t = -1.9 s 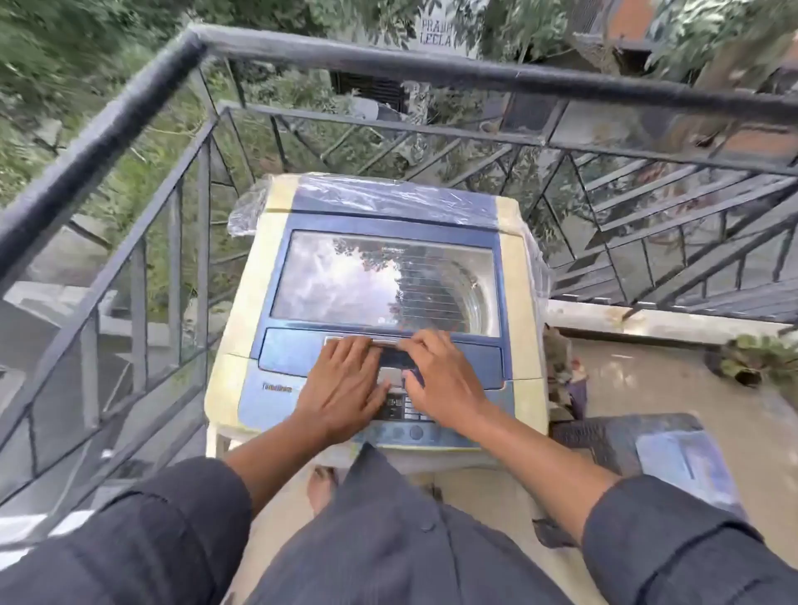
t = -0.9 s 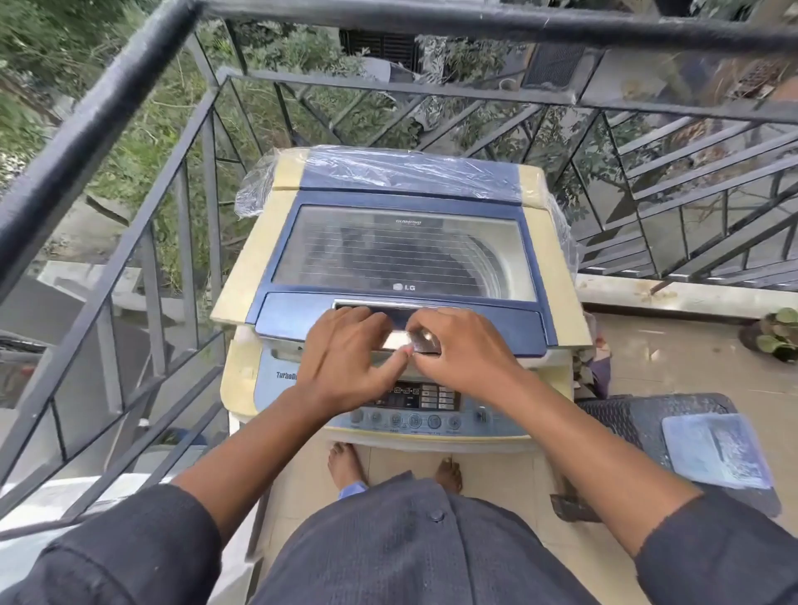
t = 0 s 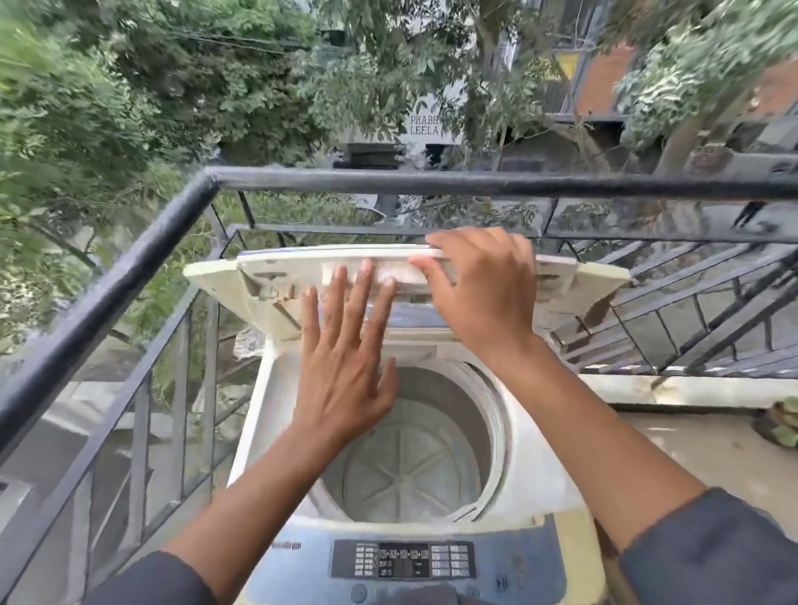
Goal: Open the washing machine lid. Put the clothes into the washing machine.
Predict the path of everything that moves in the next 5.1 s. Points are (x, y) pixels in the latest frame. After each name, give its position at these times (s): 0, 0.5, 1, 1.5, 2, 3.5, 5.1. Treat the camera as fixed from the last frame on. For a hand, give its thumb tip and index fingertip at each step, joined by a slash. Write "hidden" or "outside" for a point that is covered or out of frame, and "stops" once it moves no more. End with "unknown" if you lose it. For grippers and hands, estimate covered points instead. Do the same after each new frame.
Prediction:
washing machine lid with glass window: (405, 289) (405, 280) (403, 267) (404, 269) (406, 268) (398, 264) (398, 264)
khaki brown garment: hidden hidden hidden hidden hidden (610, 434) (622, 423)
left hand: (389, 357)/(379, 276) (390, 301)/(382, 221) (395, 268)/(386, 191) (395, 276)/(384, 193) (394, 283)/(382, 196) (626, 386)/(621, 352) (640, 447)/(593, 409)
right hand: (415, 255)/(430, 240) (425, 288)/(434, 223) (420, 262)/(429, 194) (428, 265)/(433, 196) (429, 271)/(441, 199) (628, 408)/(632, 386) (650, 430)/(669, 429)

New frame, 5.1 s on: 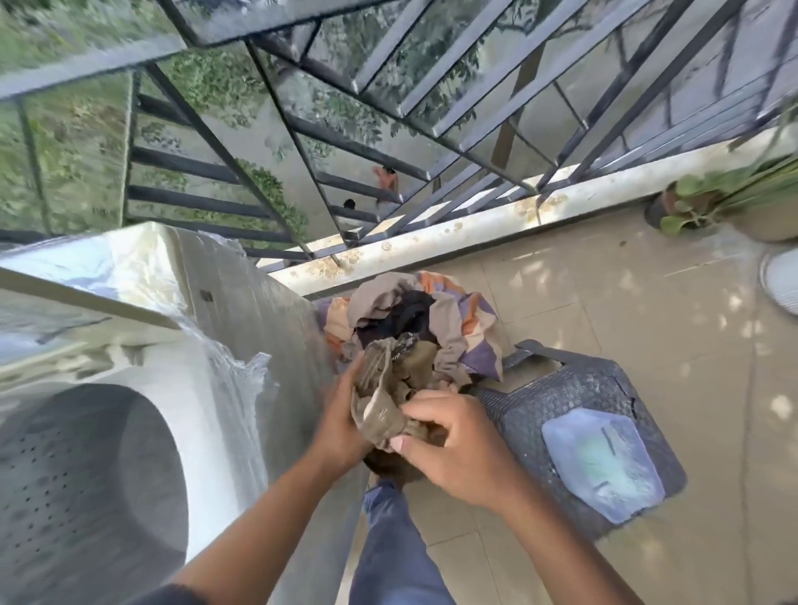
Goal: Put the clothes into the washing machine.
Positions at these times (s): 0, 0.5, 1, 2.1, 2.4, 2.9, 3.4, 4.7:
khaki brown garment: (393, 393) (407, 384) (395, 430) (76, 562) (92, 587) (142, 540) stops
left hand: (414, 427)/(375, 358) (394, 392)/(406, 373) (336, 473)/(333, 411) outside outside outside (306, 439)/(329, 416) (386, 369)/(359, 331)
right hand: (398, 437)/(411, 449) (484, 371)/(477, 377) (505, 378)/(448, 361) (81, 587)/(101, 562) (82, 586)/(112, 567) (29, 577)/(38, 552) (401, 406)/(395, 393) (404, 333)/(393, 318)

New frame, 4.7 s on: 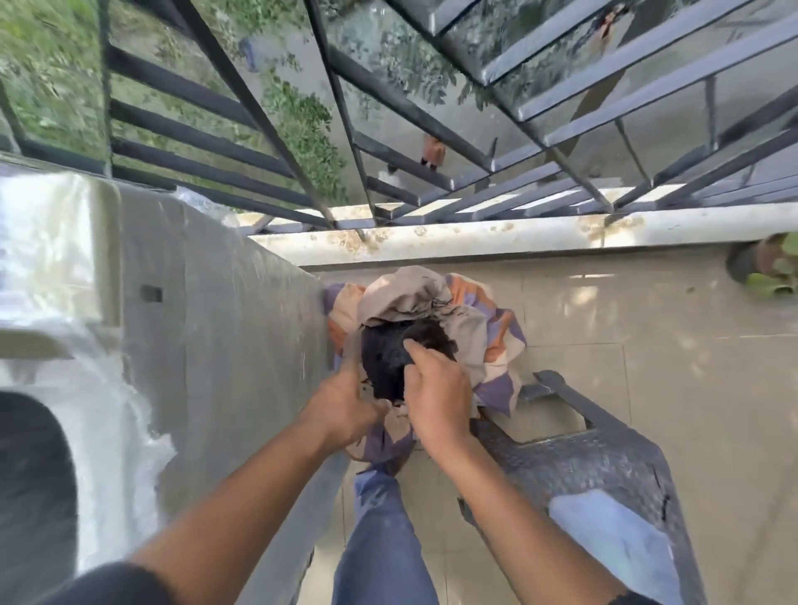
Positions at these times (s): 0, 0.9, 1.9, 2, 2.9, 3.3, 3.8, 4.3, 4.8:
dark purple-black garment: (399, 353) (364, 397) outside outside outside outside (267, 405) outside (36, 434)
left hand: (385, 404)/(364, 345) outside/(258, 560) unknown
right hand: (417, 363)/(408, 338) (430, 473)/(439, 439) unknown

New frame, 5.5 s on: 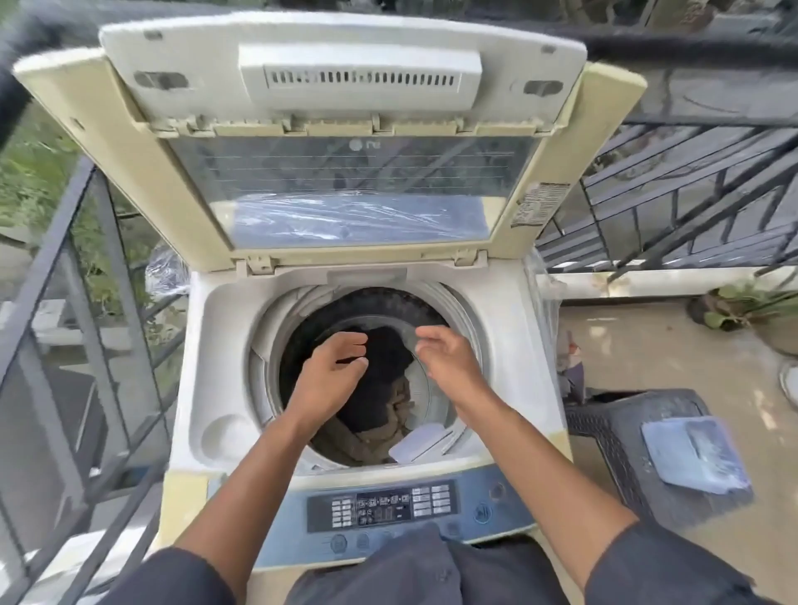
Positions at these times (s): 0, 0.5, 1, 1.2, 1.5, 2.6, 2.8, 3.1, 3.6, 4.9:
large beige cloth: hidden hidden (543, 330) (543, 330) (543, 330) (519, 335) (520, 334) (520, 335) (569, 304) (641, 301)
left hand: (361, 359)/(367, 337) (516, 314)/(527, 302) (604, 320)/(606, 316) (582, 339)/(576, 338) (553, 356)/(554, 357) (520, 371)/(517, 369) (521, 373)/(517, 372) (517, 377)/(513, 373) (563, 340)/(543, 336) outside
right hand: (419, 347)/(413, 331) (576, 312)/(576, 299) (626, 334)/(624, 324) (598, 348)/(590, 344) (566, 372)/(565, 370) (516, 367)/(511, 370) (510, 367)/(505, 360) (509, 364)/(507, 364) (568, 330)/(574, 326) (660, 341)/(648, 333)

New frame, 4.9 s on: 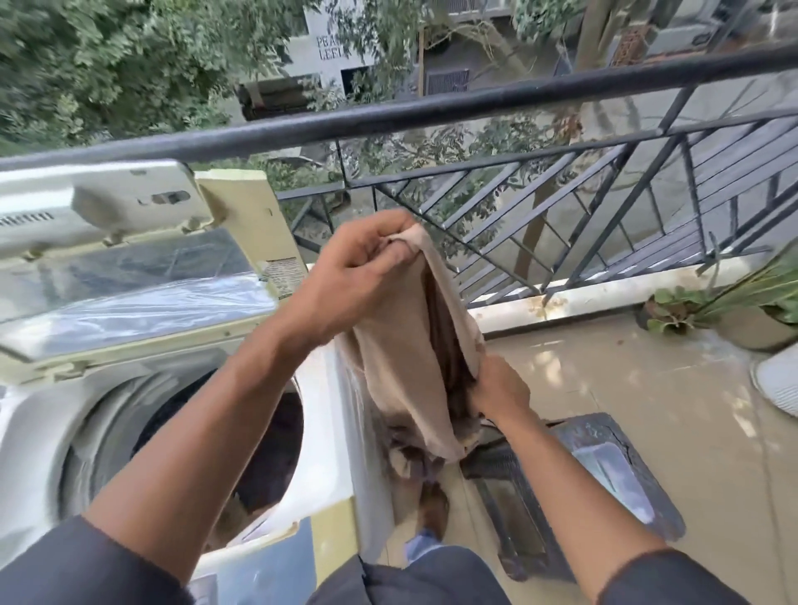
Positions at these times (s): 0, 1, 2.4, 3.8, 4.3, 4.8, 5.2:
large beige cloth: (411, 349) (425, 366) (422, 340) (404, 323) (419, 330) (399, 310) (395, 323)
left hand: (407, 241)/(408, 263) (418, 280)/(425, 280) (437, 279)/(413, 237) (381, 242)/(367, 217) (447, 278)/(432, 240) (400, 252)/(398, 225) (387, 263)/(378, 236)
right hand: (475, 380)/(470, 372) (456, 261)/(449, 262) (453, 283)/(426, 267) (491, 285)/(481, 286) (416, 225)/(436, 241) (444, 386)/(454, 335) (497, 343)/(480, 341)

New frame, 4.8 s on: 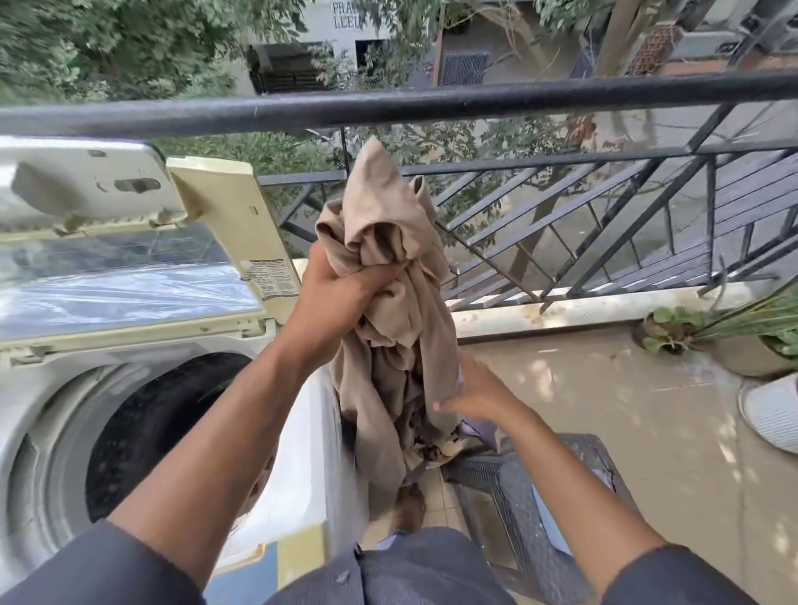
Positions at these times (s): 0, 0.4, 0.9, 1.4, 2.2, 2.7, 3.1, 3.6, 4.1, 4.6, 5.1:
large beige cloth: (393, 324) (388, 338) (412, 349) (396, 336) (425, 337) (419, 351) (396, 319) (397, 330) (414, 331) (407, 328) (406, 297)
left hand: (401, 270)/(401, 242) (385, 280)/(377, 248) (453, 319)/(428, 262) (397, 286)/(400, 260) (394, 272)/(382, 249) (418, 301)/(410, 276) (377, 255)/(377, 230) (380, 268)/(378, 243) (415, 284)/(396, 244) (390, 287)/(371, 248) (388, 256)/(369, 214)
right hand: (434, 410)/(449, 351) (494, 366)/(477, 362) (453, 264)/(438, 276) (420, 400)/(428, 363) (552, 237)/(543, 248) (427, 290)/(400, 247) (475, 386)/(482, 323) (495, 362)/(483, 364) (445, 261)/(427, 268) (462, 328)/(453, 331) (465, 385)/(461, 385)

